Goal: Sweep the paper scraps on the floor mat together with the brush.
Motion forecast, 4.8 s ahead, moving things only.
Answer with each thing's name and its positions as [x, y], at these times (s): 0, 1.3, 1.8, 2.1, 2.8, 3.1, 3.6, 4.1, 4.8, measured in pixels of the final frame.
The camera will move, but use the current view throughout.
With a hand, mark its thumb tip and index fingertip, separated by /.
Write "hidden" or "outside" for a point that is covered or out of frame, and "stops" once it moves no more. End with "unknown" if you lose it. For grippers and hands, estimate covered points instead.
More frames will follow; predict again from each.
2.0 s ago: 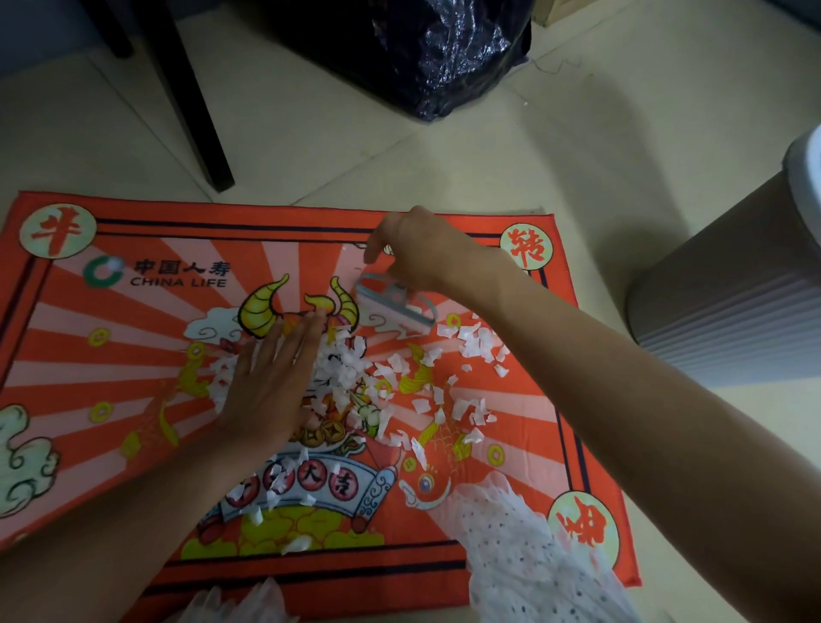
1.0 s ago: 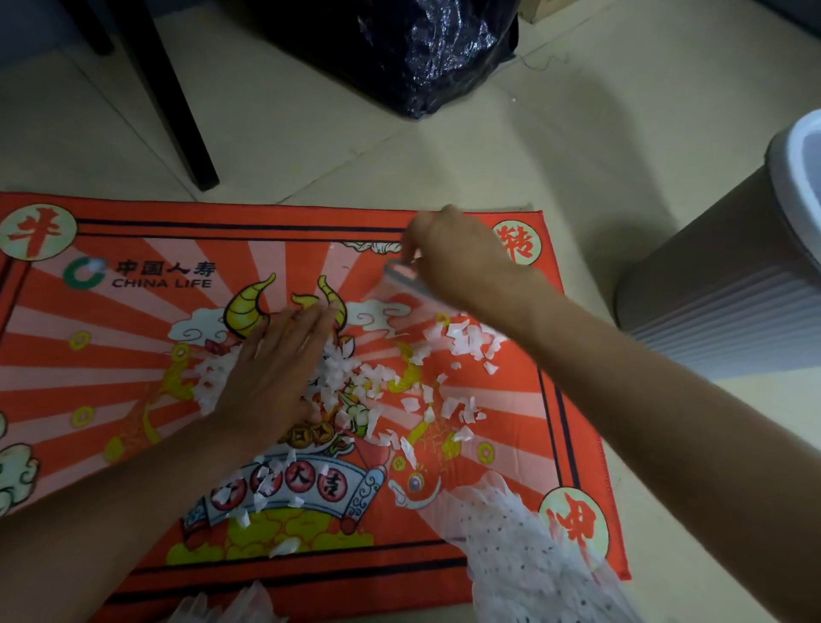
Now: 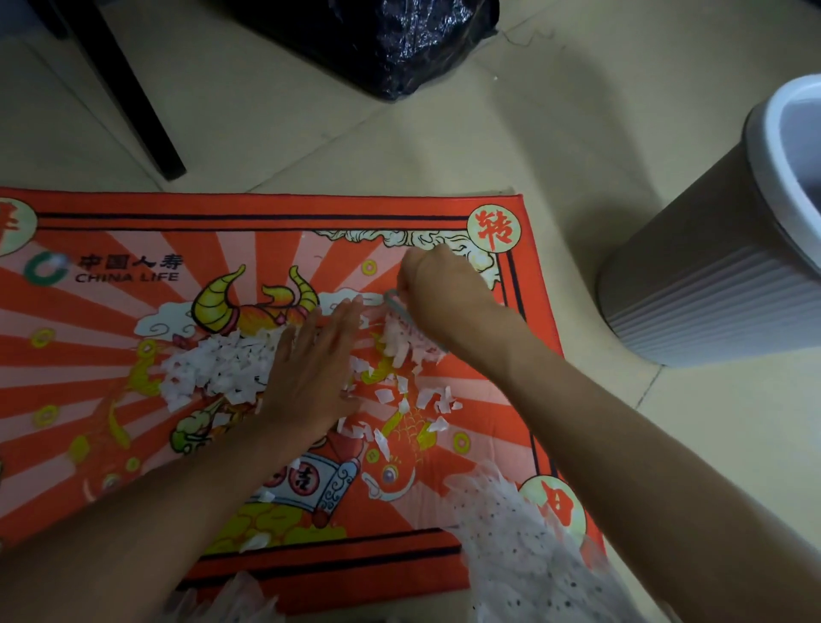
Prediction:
small blue hand brush: [398, 308] [445, 304] [369, 322] [444, 237] [416, 306] [355, 354] [362, 318] [357, 332] [462, 367]
pile of white paper scraps: [257, 366] [249, 362] [256, 358] [243, 362] [243, 362] [236, 364] [250, 371] stops
left hand: [373, 395]/[351, 293] [359, 425]/[319, 312] [355, 425]/[308, 314] [355, 422]/[312, 314] [355, 425]/[319, 310] [350, 422]/[304, 312] [337, 440]/[295, 325] [308, 430]/[265, 330] [334, 505]/[323, 403]
right hand: [414, 283]/[407, 268] [439, 270]/[444, 260] [362, 286]/[366, 272] [446, 199]/[445, 193] [418, 270]/[409, 273] [359, 315]/[351, 316] [372, 303]/[369, 291] [347, 287]/[356, 285] [469, 333]/[469, 328]

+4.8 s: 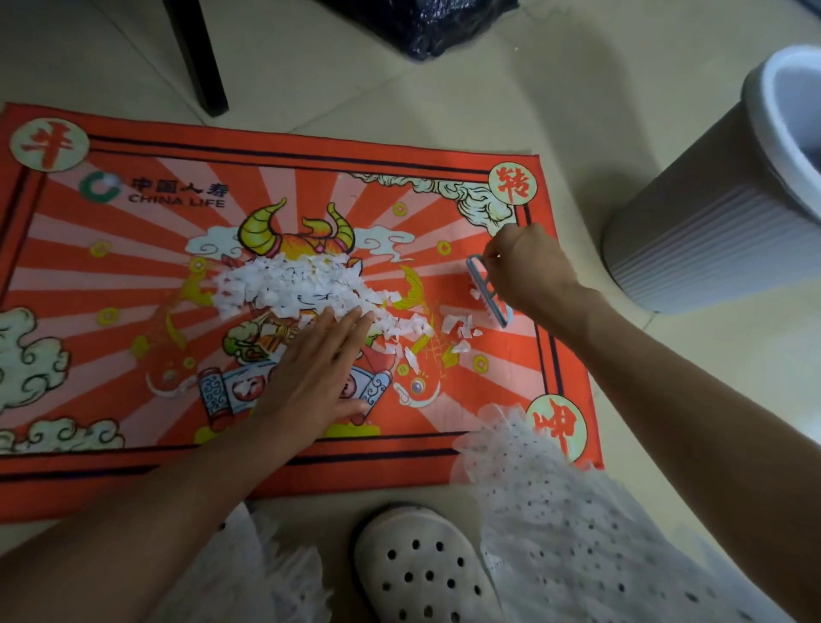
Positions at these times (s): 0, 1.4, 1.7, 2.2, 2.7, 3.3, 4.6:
small blue hand brush: [488, 290] [500, 324] [468, 333] [400, 322] [413, 285] [471, 330] [355, 267]
pile of white paper scraps: [308, 289] [308, 289] [308, 289] [301, 288] [298, 285] [298, 285] [287, 284]
left hand: [371, 405]/[367, 312] [363, 402]/[379, 323] [365, 409]/[377, 316] [353, 396]/[340, 298] [340, 395]/[322, 299] [379, 397]/[372, 299] [334, 374]/[302, 285]
right hand: [497, 258]/[496, 257] [509, 283]/[504, 277] [481, 298]/[473, 297] [406, 265]/[405, 251] [424, 242]/[416, 234] [483, 296]/[471, 290] [367, 211]/[367, 203]

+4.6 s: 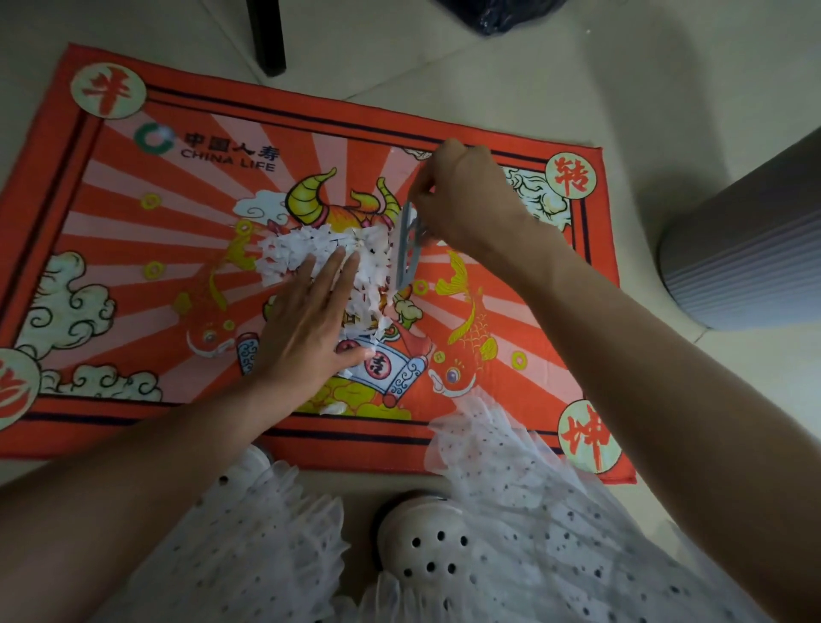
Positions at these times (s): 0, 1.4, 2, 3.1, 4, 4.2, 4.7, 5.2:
small blue hand brush: [407, 247] [374, 374] [348, 309] [326, 420] [301, 351] [301, 340] [298, 298] [305, 278]
pile of white paper scraps: [333, 257] [331, 262] [332, 255] [325, 258] [325, 258] [325, 258] [327, 249] [321, 244]
left hand: [371, 354]/[350, 260] [311, 348]/[300, 274] [273, 329]/[272, 271] [249, 349]/[238, 281] [247, 352]/[240, 283] [244, 348]/[237, 280] [258, 334]/[239, 266] [260, 329]/[228, 264]
right hand: [429, 189]/[427, 181] [386, 384]/[400, 386] [381, 343]/[373, 314] [381, 480]/[364, 446] [314, 402]/[316, 370] [312, 388]/[314, 358] [293, 338]/[308, 313] [303, 305]/[318, 283]

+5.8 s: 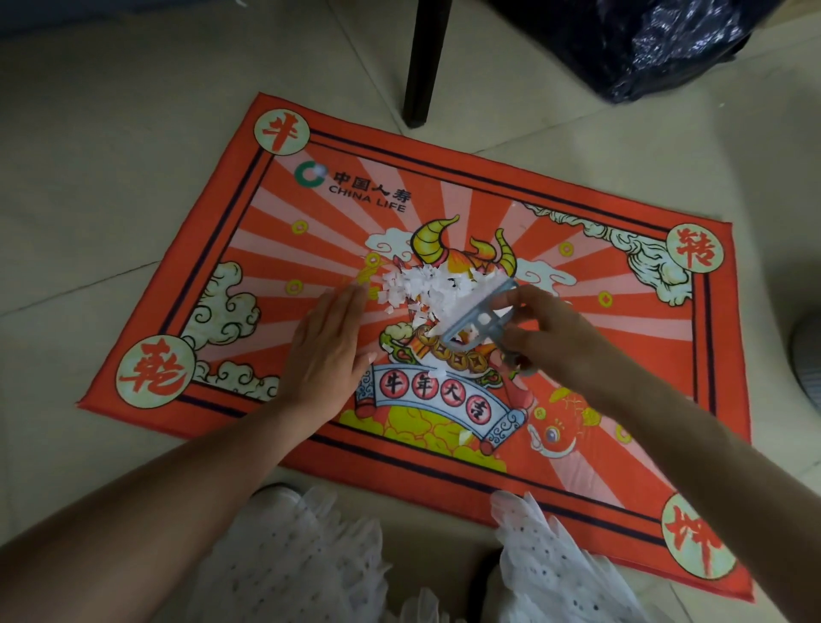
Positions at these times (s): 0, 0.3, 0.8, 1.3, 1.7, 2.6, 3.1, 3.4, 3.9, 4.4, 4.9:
small blue hand brush: [477, 316] [483, 282] [419, 309] [404, 311] [409, 307] [414, 288] [375, 301] [376, 291] [428, 318] [473, 428] [478, 347]
pile of white paper scraps: [439, 290] [427, 290] [424, 299] [440, 319] [444, 320] [455, 311] [449, 299] stops
left hand: [375, 353]/[358, 289] [372, 353]/[355, 290] [364, 355]/[349, 287] [363, 359]/[345, 285] [364, 359]/[344, 288] [369, 365]/[341, 277] [355, 374]/[326, 279] [350, 375]/[318, 276] [371, 385]/[359, 289] [403, 405]/[415, 312] [413, 404]/[421, 310]
right hand: [502, 328]/[491, 308] [513, 287]/[488, 261] [447, 294]/[414, 268] [417, 290]/[402, 279] [414, 288]/[407, 287] [418, 249]/[414, 246] [384, 255]/[379, 259] [383, 238]/[382, 236] [443, 277]/[431, 282] [478, 393]/[468, 400] [493, 320]/[474, 327]

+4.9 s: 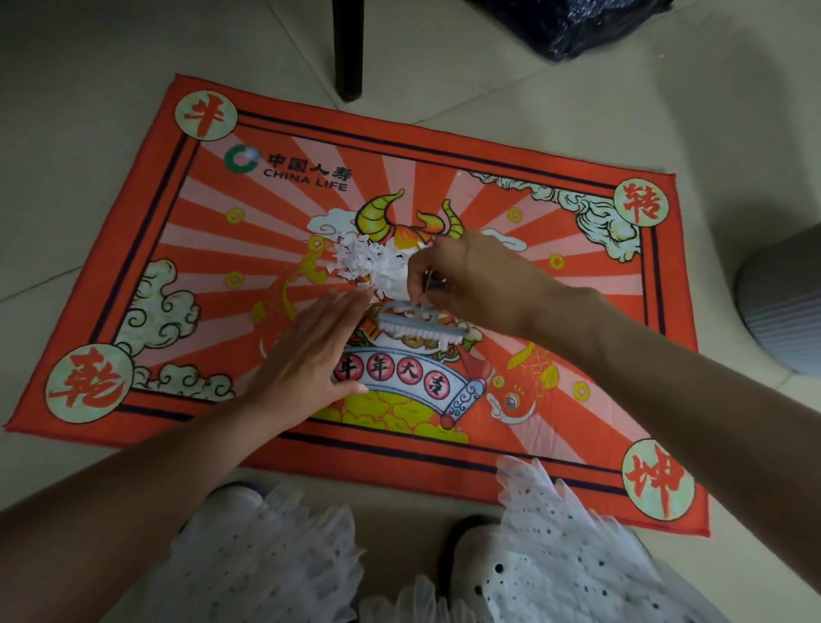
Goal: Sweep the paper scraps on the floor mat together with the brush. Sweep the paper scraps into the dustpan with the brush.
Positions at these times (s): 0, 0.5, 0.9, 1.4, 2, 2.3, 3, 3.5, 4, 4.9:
small blue hand brush: [421, 321] [414, 319] [392, 264] [314, 227] [372, 245] [378, 234] [383, 257] [398, 229] [371, 227] outside
pile of white paper scraps: [385, 265] [385, 265] [385, 265] [385, 265] [405, 275] [411, 273] [409, 289] [411, 274] stops
left hand: [369, 386]/[365, 290] [348, 385]/[332, 284] [332, 376]/[302, 273] [337, 337]/[279, 247] [334, 335]/[282, 250] [335, 333]/[289, 247] [348, 336]/[313, 241] [354, 329]/[324, 255] [346, 315]/[343, 272] outside
right hand: [434, 292]/[415, 300] [436, 281]/[419, 291] [421, 226]/[409, 231] [345, 192]/[334, 198] [385, 199]/[384, 214] [399, 183]/[395, 196] [384, 202]/[385, 216] [406, 187]/[396, 182] [382, 175]/[365, 185] [116, 539]/outside

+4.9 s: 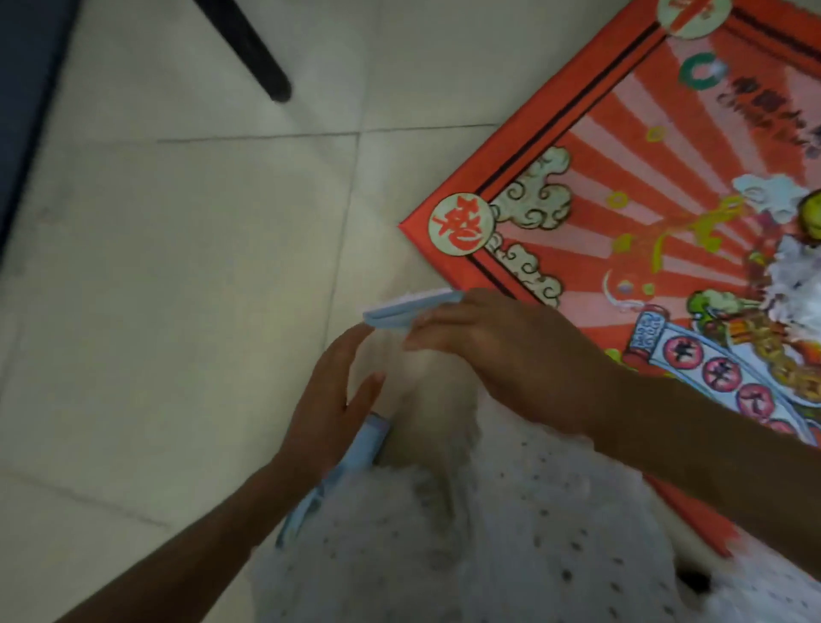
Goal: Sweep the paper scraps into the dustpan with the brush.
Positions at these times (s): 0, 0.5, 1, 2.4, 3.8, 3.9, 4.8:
small blue hand brush: [413, 310] [399, 348] [420, 330] outside outside outside outside
small blue dustpan: [357, 450] [330, 442] [348, 400] [645, 308] [743, 283] [744, 282] [762, 292]
pile of white paper scraps: [795, 289] [795, 289] [795, 289] [795, 289] [795, 289] [795, 289] [790, 305]
left hand: [380, 372]/[369, 328] [353, 492]/[332, 427] [328, 447]/[299, 387] [568, 321]/[615, 237] [668, 295]/[713, 226] [671, 295]/[713, 229] [698, 303]/[734, 228]
right hand: [477, 359]/[413, 348] [480, 407]/[408, 395] [504, 398]/[426, 376] outside outside outside outside

